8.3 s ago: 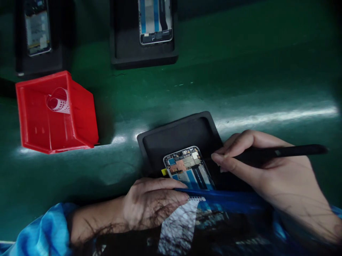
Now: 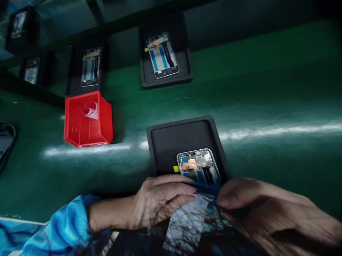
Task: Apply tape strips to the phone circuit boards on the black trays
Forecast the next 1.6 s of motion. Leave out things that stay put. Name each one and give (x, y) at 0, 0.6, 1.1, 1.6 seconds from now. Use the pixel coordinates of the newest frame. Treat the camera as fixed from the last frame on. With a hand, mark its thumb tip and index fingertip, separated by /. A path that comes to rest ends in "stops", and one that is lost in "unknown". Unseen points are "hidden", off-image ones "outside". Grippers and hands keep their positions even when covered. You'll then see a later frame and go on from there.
black tweezers: (262, 229) (256, 228) (287, 174) (268, 160)
blue tape film with white backing sheet: (202, 205) (201, 205) (205, 202) (206, 199)
right hand: (241, 213)/(253, 231) (231, 215)/(242, 234) (229, 172)/(251, 179) (221, 156)/(236, 160)

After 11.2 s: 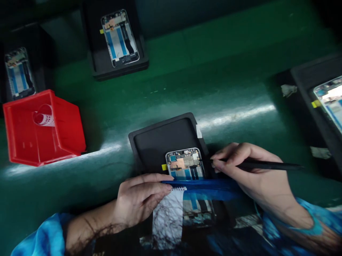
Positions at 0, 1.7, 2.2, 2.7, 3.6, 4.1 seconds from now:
black tweezers: (255, 164) (220, 223) (222, 222) (220, 219) (243, 152) (246, 157)
blue tape film with white backing sheet: (185, 196) (175, 201) (175, 201) (176, 200) (183, 197) (184, 197)
right hand: (215, 164)/(233, 169) (202, 213)/(202, 226) (201, 215)/(204, 225) (196, 206)/(205, 219) (209, 151)/(224, 154) (206, 153)/(221, 158)

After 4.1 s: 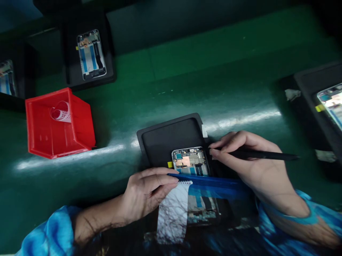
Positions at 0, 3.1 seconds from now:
black tweezers: (252, 154) outside
blue tape film with white backing sheet: (190, 192) (192, 201)
left hand: (173, 186)/(177, 183) (175, 194)/(182, 190)
right hand: (213, 151)/(228, 155) outside/(312, 183)

